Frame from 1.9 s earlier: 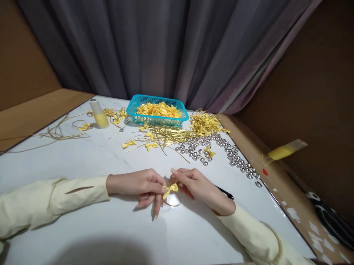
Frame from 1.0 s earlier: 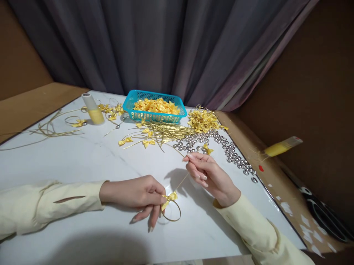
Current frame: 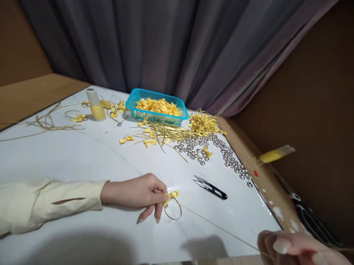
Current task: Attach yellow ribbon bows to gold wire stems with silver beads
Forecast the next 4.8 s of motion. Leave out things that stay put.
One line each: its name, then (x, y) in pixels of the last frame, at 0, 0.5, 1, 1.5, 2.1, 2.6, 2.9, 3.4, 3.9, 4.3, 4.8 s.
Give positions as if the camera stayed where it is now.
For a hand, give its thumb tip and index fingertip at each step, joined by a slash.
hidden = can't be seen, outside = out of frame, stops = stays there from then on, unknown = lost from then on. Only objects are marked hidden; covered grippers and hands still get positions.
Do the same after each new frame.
yellow ribbon bow with gold loop and silver bead: (171, 198) (173, 198) (172, 192) (168, 202) (167, 197) (165, 205) (165, 198) (168, 194) (171, 189) (166, 176) (129, 169)
sewing needle with thread: (208, 186) (178, 206) (172, 199) (174, 195) (176, 189) (179, 193) (179, 196) (164, 206) (164, 199) (163, 184) (153, 190)
left hand: (172, 199)/(160, 211) (174, 199)/(164, 211) (174, 192)/(168, 205) (129, 222)/(132, 198) (167, 201)/(159, 211) (162, 204)/(156, 223) (158, 196)/(151, 220) (160, 198)/(160, 213) (161, 200)/(166, 208) (165, 177)/(169, 193) (123, 155)/(105, 162)

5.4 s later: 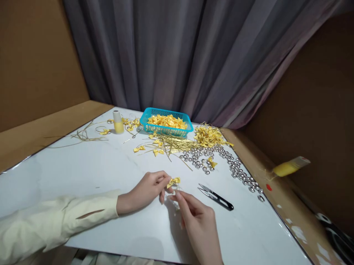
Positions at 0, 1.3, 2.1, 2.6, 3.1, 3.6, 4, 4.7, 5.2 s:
yellow ribbon bow with gold loop and silver bead: (173, 183) (174, 194) (175, 193) (177, 193) (179, 192) stops
sewing needle with thread: (175, 191) (177, 194) (167, 202) (175, 192) (175, 194) (176, 195) (176, 195) (177, 196) hidden
left hand: (173, 177)/(171, 187) (175, 190)/(173, 198) (173, 186)/(172, 195) (173, 189)/(173, 198) (176, 190)/(175, 197) (177, 193)/(177, 199) (179, 193)/(177, 200) (178, 194)/(176, 200) (177, 195)/(176, 203)
right hand: (178, 193)/(172, 191) (181, 198)/(171, 194) (175, 209)/(166, 204) (180, 199)/(171, 202) (179, 200)/(172, 211) (180, 199)/(174, 213) (180, 198)/(175, 213) (179, 202)/(175, 208) (181, 199)/(188, 195)

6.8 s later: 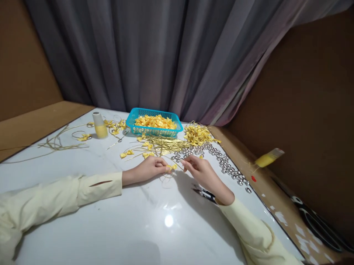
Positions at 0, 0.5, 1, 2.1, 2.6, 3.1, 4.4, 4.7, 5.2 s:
sewing needle with thread: (180, 161) (179, 166) (178, 172) (175, 166) (182, 170) (173, 179) (175, 179) (178, 163) (177, 164)
left hand: (171, 169)/(170, 173) (171, 170)/(169, 174) (170, 171)/(167, 175) (170, 177)/(170, 181) (169, 169)/(169, 172) (170, 173)/(169, 177) (168, 166)/(168, 168) (168, 164)/(167, 167) (168, 163)/(167, 168)
right hand: (181, 161)/(182, 168) (174, 171)/(176, 169) (182, 176)/(178, 174) (178, 165)/(174, 169) (185, 171)/(181, 175) (176, 179)/(173, 184) (179, 177)/(177, 182) (178, 165)/(179, 173) (178, 168)/(182, 175)

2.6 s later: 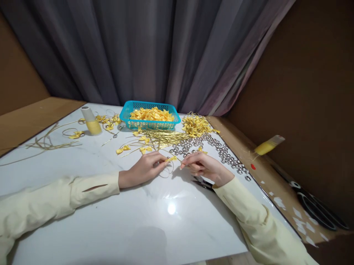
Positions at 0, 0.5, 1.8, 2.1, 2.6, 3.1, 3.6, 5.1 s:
sewing needle with thread: (181, 163) (172, 172) (175, 172) (177, 156) (175, 157) hidden hidden hidden
right hand: (184, 163)/(181, 167) (175, 172)/(172, 177) (178, 169)/(176, 174) (176, 158)/(178, 165) (177, 160)/(182, 167) (169, 165)/(172, 158) (169, 166)/(171, 159) (168, 166)/(171, 162)

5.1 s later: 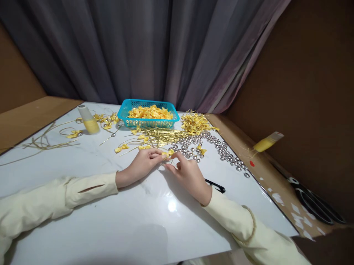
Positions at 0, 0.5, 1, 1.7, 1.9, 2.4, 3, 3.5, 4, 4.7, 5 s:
yellow ribbon bow with gold loop and silver bead: (168, 154) (170, 156) (173, 157) (172, 158) (172, 159) (173, 174) stops
sewing needle with thread: hidden hidden hidden hidden hidden hidden (175, 154) (219, 131) (204, 139) (175, 164) (175, 164)
left hand: (167, 156)/(166, 160) (171, 158)/(168, 163) (174, 156)/(169, 163) (173, 157)/(169, 161) (173, 158)/(170, 163) (173, 170)/(169, 175) (175, 171)/(172, 175) (176, 176)/(170, 180) (176, 175)/(173, 179) (177, 173)/(173, 176) (177, 174)/(172, 177)
right hand: (167, 164)/(170, 160) (167, 165)/(167, 169) (168, 165)/(166, 170) (170, 165)/(171, 165) (170, 162)/(173, 162) (171, 160)/(171, 149) (177, 154)/(183, 144) (218, 132)/(230, 126) (205, 141)/(204, 139) (181, 166)/(178, 173) (182, 167)/(177, 173)

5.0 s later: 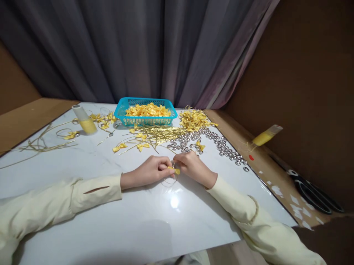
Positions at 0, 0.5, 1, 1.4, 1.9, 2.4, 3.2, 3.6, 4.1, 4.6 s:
black thread snips: hidden hidden hidden hidden hidden (207, 179) (199, 182) (188, 177) (184, 175) (183, 176)
left hand: (176, 171)/(171, 174) (177, 168)/(174, 173) (177, 162)/(172, 169) (177, 164)/(175, 165) (177, 170)/(175, 175) (177, 166)/(175, 171) (175, 162)/(174, 166) (175, 162)/(174, 166) (176, 164)/(176, 169) (177, 165)/(176, 170)
right hand: (181, 164)/(177, 170) (180, 163)/(177, 169) (182, 162)/(177, 168) (180, 160)/(175, 164) (172, 165)/(171, 167) (214, 179)/(209, 176) (199, 185)/(193, 177) (187, 180)/(183, 179) (181, 177)/(177, 176) (180, 177)/(176, 176)

